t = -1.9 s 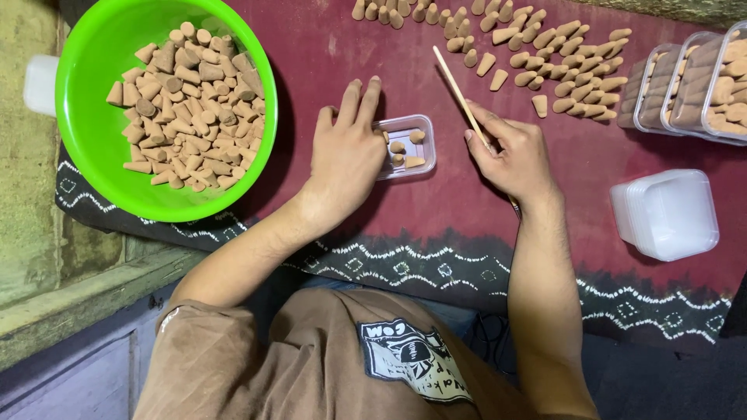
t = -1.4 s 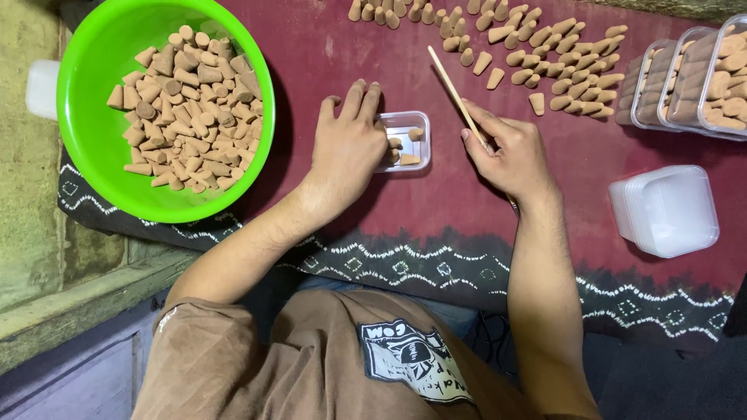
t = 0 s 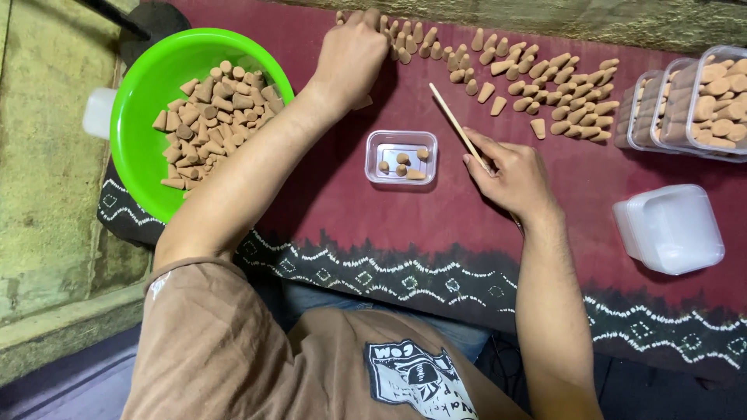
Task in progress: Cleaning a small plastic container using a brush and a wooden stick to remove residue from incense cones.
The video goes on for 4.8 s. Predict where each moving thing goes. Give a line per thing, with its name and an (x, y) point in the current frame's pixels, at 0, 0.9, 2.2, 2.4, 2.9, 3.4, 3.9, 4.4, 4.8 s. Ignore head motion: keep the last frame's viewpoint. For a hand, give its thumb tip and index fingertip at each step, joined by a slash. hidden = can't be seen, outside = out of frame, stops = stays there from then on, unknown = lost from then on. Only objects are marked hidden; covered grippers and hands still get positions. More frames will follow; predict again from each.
tan incense cone: hidden hidden (410, 68) (411, 112) hidden hidden hidden (411, 154) (411, 154)
left hand: (357, 79)/(370, 52) (380, 165)/(387, 141) (386, 65)/(392, 67) (401, 116)/(395, 107) (410, 149)/(406, 148) (401, 144)/(399, 142) (392, 146)/(396, 150) (380, 103)/(387, 90) (372, 46)/(381, 42)
right hand: (469, 159)/(465, 130) (469, 162)/(459, 137) (470, 158)/(460, 132) (470, 159)/(460, 133) (467, 165)/(457, 140) (466, 167)/(457, 141) (466, 167)/(455, 142) (466, 162)/(457, 135) (467, 162)/(456, 136)

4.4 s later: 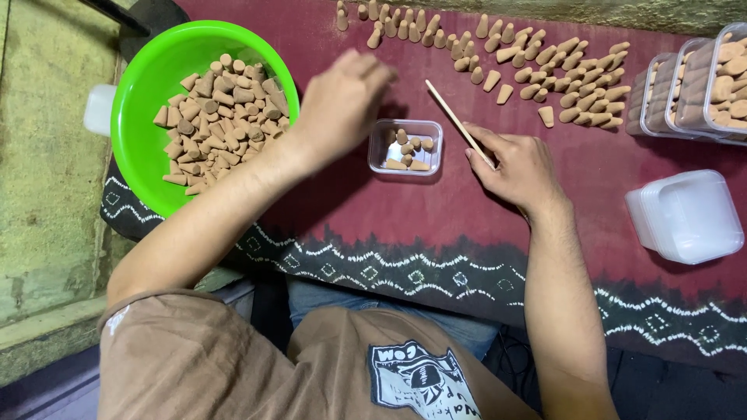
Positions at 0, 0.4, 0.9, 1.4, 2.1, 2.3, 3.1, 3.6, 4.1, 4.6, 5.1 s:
left hand: (383, 90)/(390, 77) (374, 32)/(383, 29) (383, 26)/(386, 25) (411, 151)/(403, 144) (412, 147)/(404, 143) (410, 152)/(399, 152) (418, 161)/(419, 154) (402, 161)/(399, 162) (410, 151)/(411, 152) (390, 158)/(391, 155) (387, 157)/(391, 157)

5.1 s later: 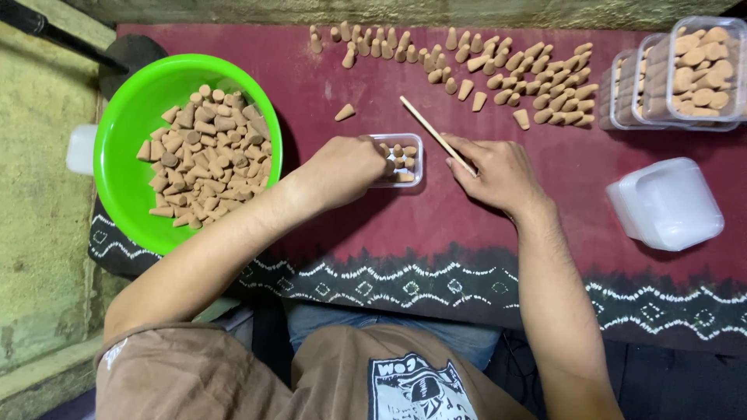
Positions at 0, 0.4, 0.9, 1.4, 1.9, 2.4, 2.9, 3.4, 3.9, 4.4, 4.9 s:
tan incense cone: (405, 177) (405, 177) (405, 177) (405, 177) (405, 177) (405, 177) (397, 180) (388, 183) (377, 187) (382, 202) (353, 176)
left hand: (371, 172)/(374, 171) (361, 175)/(371, 175) (364, 173)/(368, 174) (377, 162)/(365, 164) (392, 176)/(391, 173) (384, 169)/(385, 173) (404, 181)/(394, 176) (402, 177)/(392, 171) (365, 202)/(361, 190) (374, 206)/(378, 195) (359, 180)/(357, 167)
right hand: (453, 165)/(441, 143) (453, 165)/(442, 143) (453, 163)/(440, 142) (453, 163)/(441, 142) (453, 163)/(441, 141) (454, 165)/(442, 143) (455, 164)/(442, 142) (455, 163)/(443, 143) (452, 161)/(446, 141) (446, 151)/(439, 134) (356, 180)/(346, 166)

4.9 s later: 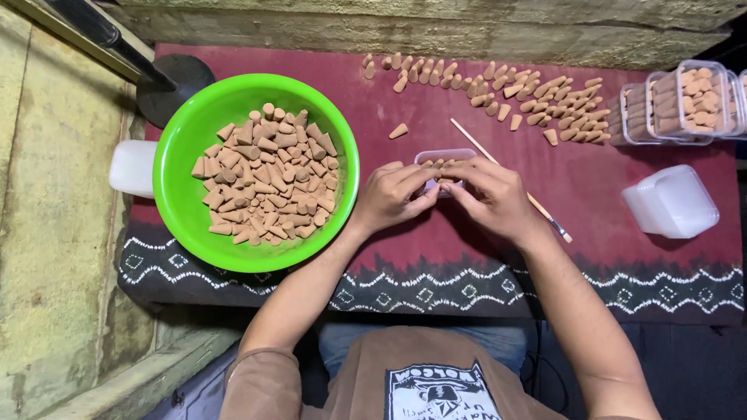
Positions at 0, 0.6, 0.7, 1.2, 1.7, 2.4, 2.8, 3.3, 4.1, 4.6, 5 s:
tan incense cone: (398, 131) (398, 131) (399, 130) (399, 130) (402, 134) (407, 141) stops
tan incense cone: hidden hidden hidden hidden hidden hidden hidden (480, 101) (436, 196) (440, 196) (446, 192)
left hand: (439, 187)/(443, 174) (401, 143)/(408, 130) (396, 143)/(399, 126) (397, 143)/(391, 132) (396, 139)/(394, 136) (405, 140)/(408, 135) stops
right hand: (444, 185)/(438, 172) (445, 180)/(433, 175) (446, 180)/(434, 176) (446, 179)/(434, 175) (480, 168)/(478, 158) (483, 185)/(480, 171) (499, 126)/(500, 108) (481, 108)/(479, 92) (455, 196)/(440, 193) (459, 195)/(450, 196) (472, 194)/(460, 190)

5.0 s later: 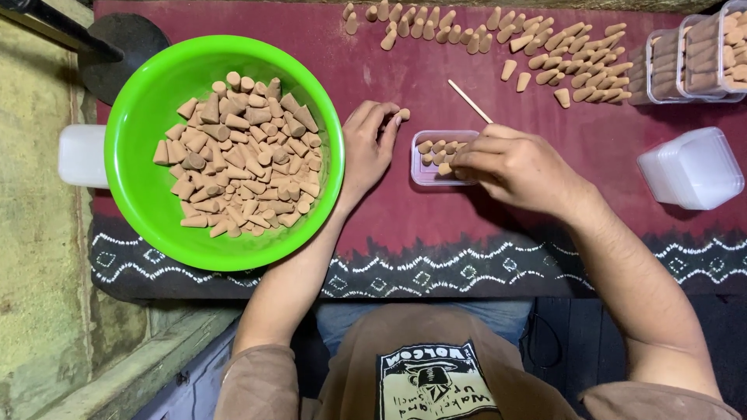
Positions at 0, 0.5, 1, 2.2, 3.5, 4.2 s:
left hand: (399, 117)/(400, 110) (399, 117)/(400, 111) (399, 117)/(400, 112) (411, 125)/(413, 108) (407, 123)/(399, 90) (399, 115)/(390, 87)
right hand: (474, 171)/(461, 167) (469, 171)/(459, 171) (460, 171)/(449, 168) (438, 161)/(432, 152) (434, 177)/(429, 172) (490, 50)/(478, 4)

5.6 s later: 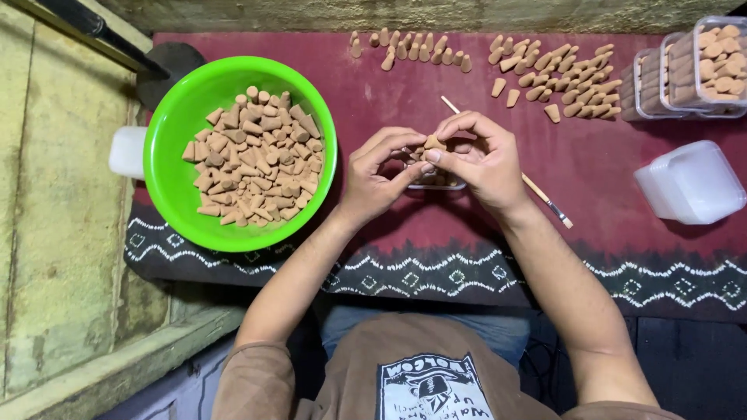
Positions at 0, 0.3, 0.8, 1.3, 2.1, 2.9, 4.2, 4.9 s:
tan incense cone: (434, 144) (434, 149) (431, 149) (429, 149) (456, 145) stops
tan incense cone: hidden (434, 167) (414, 171) (382, 191) (372, 193) (374, 195) (414, 219) (486, 157)
left hand: (429, 162)/(424, 138) (425, 163)/(425, 153) (422, 177)/(419, 157) (382, 192)/(375, 183) (372, 195)/(366, 186) (375, 197)/(368, 188) (423, 224)/(415, 210) (380, 183)/(389, 171)
right hand: (429, 151)/(440, 134) (432, 149)/(431, 133) (421, 163)/(418, 153) (427, 154)/(430, 149) (453, 151)/(453, 148) (452, 159)/(452, 157) (425, 224)/(416, 219) (483, 161)/(486, 152)

